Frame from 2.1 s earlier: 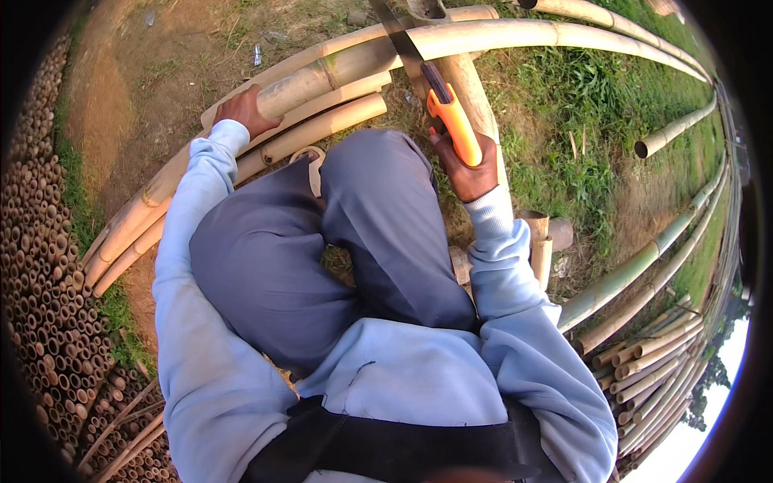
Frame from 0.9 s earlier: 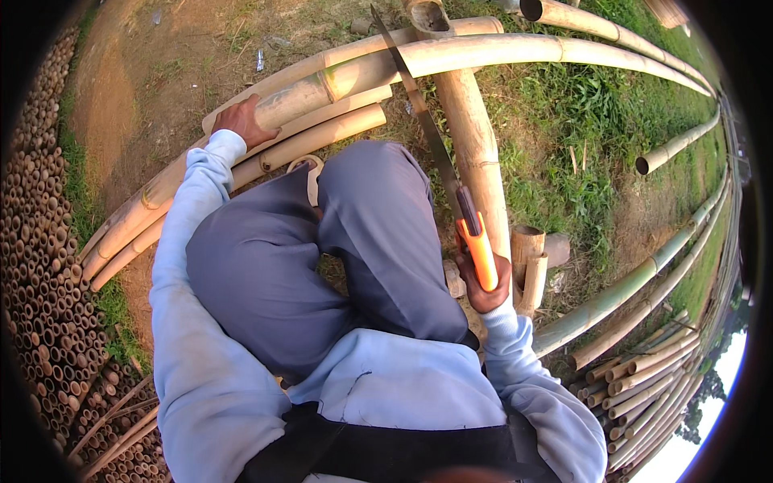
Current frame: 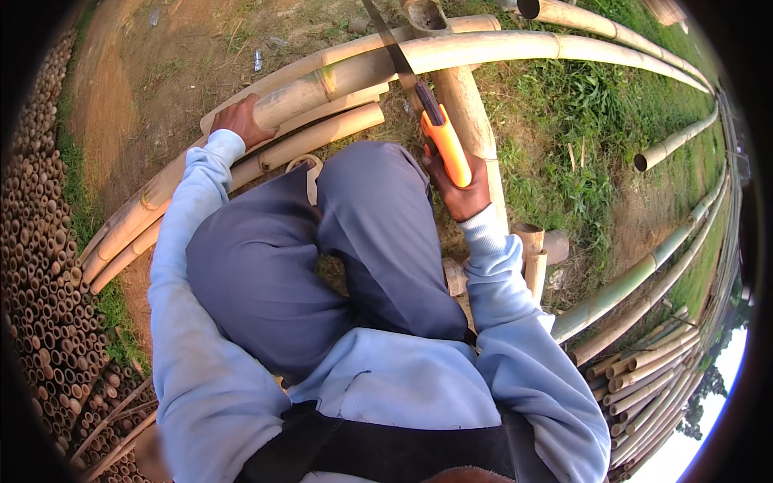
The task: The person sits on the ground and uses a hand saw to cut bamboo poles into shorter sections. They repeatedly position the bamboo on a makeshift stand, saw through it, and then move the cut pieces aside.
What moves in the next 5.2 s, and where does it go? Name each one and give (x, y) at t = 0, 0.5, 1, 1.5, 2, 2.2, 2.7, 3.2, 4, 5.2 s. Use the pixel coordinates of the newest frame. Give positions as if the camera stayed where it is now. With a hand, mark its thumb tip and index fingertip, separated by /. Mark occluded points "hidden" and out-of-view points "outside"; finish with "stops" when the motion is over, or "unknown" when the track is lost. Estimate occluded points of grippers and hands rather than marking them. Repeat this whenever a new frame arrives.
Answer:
hand saw with orange handle: (422, 93) (422, 86) (422, 91) (420, 84) (421, 96) (440, 154) (434, 136) (426, 117) (438, 151) (412, 91)
right hand: (431, 174)/(439, 183) (433, 174)/(437, 178) (430, 170)/(435, 174) (433, 163)/(438, 169) (433, 182)/(437, 182) (449, 236)/(451, 233) (444, 221)/(449, 223) (436, 199)/(440, 199) (447, 219)/(450, 215) (421, 165)/(426, 169)

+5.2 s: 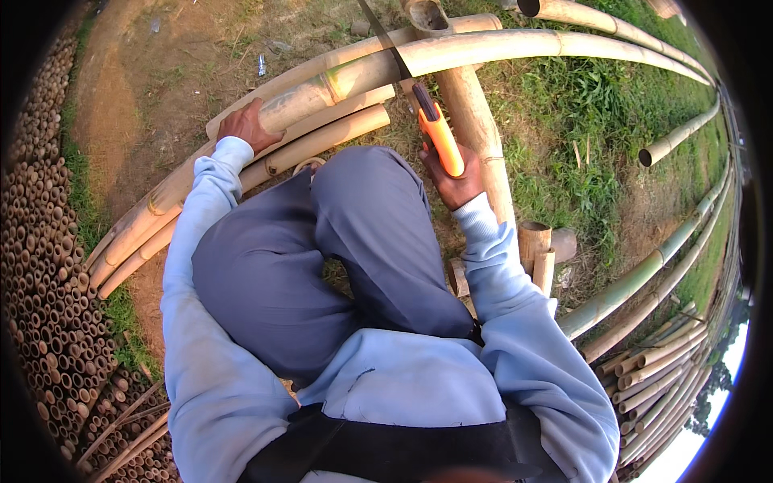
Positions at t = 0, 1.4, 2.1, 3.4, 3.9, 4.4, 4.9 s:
hand saw with orange handle: (417, 92) (441, 155) (438, 147) (428, 128) (439, 146) (571, 182) (551, 218)
thick bamboo section with green patches: (242, 133) (241, 134) (239, 134) (238, 136) (226, 153) (233, 165) (239, 179)
left hand: (278, 136)/(260, 107) (279, 136)/(259, 108) (277, 138)/(259, 111) (275, 143)/(259, 112) (261, 154)/(245, 121) (269, 166)/(256, 137) (279, 178)/(263, 152)
right hand: (427, 165)/(433, 169) (449, 222)/(454, 223) (448, 223)/(452, 224) (439, 205)/(448, 213) (443, 213)/(451, 215) (542, 265)/(538, 265) (526, 231)/(540, 226)

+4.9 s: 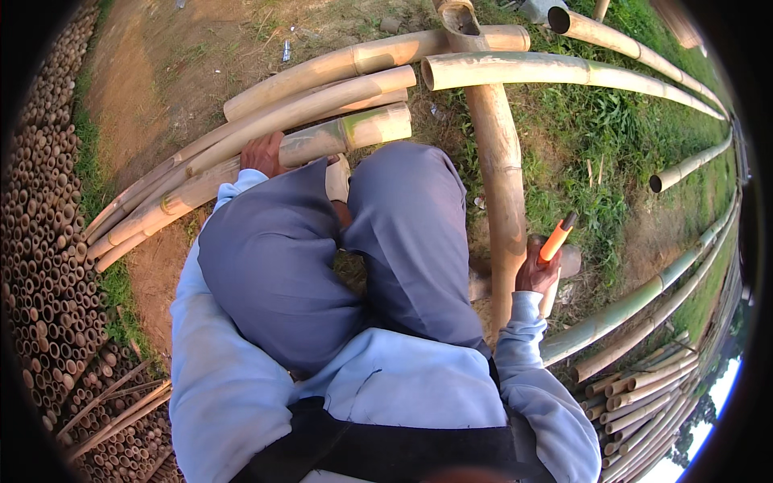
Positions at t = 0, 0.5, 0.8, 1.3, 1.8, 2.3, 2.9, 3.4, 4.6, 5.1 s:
hand saw with orange handle: (560, 233) (550, 209) (549, 201) (544, 203) (549, 208) (554, 212) stops
long pale green bamboo pole: (594, 74) (594, 74) (594, 74) (594, 74) (594, 74) (594, 74) (594, 74) (594, 74) (595, 79) (494, 78)
thick bamboo section with green patches: (251, 163) (240, 171) (242, 174) stops
thin bamboo stick: (230, 128) (230, 128) (230, 128) (230, 128) (214, 132) (179, 157) (228, 222) (265, 207) (425, 159) (425, 159)
left hand: (294, 165)/(280, 138) (306, 165)/(289, 138) (312, 160)/(292, 127) (273, 113)/(266, 104) (237, 130)/(231, 120) (204, 145)/(200, 136) (257, 215)/(252, 197) (268, 207)/(265, 198) (433, 103)/(425, 67) (174, 209)/(167, 171)
right hand: (534, 243)/(549, 240) (517, 241)/(536, 227) (513, 229)/(540, 206) (512, 234)/(533, 213) (483, 178)/(500, 140) (415, 90)/(392, 37) (461, 136)/(454, 119) (453, 146)/(449, 122) (436, 268)/(492, 204) (446, 278)/(500, 217)

